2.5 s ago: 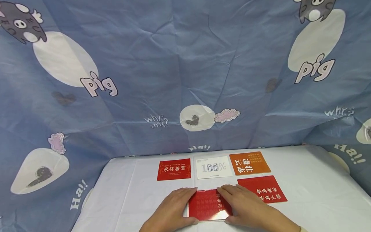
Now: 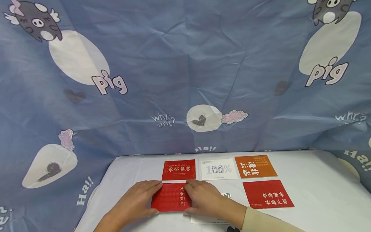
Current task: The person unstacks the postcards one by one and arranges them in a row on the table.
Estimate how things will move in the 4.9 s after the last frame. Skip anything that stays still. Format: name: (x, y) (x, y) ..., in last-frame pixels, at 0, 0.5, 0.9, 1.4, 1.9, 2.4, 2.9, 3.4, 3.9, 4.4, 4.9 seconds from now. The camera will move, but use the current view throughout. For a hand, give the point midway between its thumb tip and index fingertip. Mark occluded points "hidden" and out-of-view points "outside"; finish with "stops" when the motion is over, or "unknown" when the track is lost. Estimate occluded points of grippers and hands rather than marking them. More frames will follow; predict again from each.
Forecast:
white postcard with green characters: (212, 208) (212, 208) (212, 208) (212, 208) (212, 208) (212, 208) (213, 207) (216, 202) (220, 194) (211, 204) (184, 221)
left hand: (156, 198) (154, 197) (156, 202) (162, 198) (186, 203) (194, 209) (194, 207) (196, 200) (200, 194) (191, 202) (169, 221)
right hand: (181, 199) (178, 201) (180, 202) (182, 201) (201, 204) (219, 211) (217, 211) (220, 204) (226, 196) (217, 208) (188, 225)

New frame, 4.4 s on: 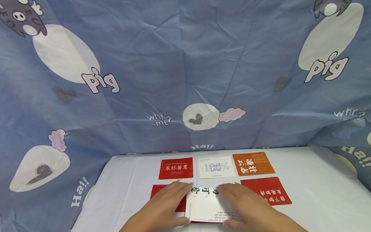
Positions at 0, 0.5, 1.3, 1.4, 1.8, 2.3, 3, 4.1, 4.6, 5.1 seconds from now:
white postcard with green characters: (209, 205) (181, 222) (160, 228) (160, 228) (159, 228) (159, 228) (172, 228) stops
left hand: (188, 202) (165, 222) (151, 231) (151, 231) outside (152, 231) (184, 209) (195, 209) stops
right hand: (214, 208) (185, 226) outside outside outside outside (206, 209) (216, 209) stops

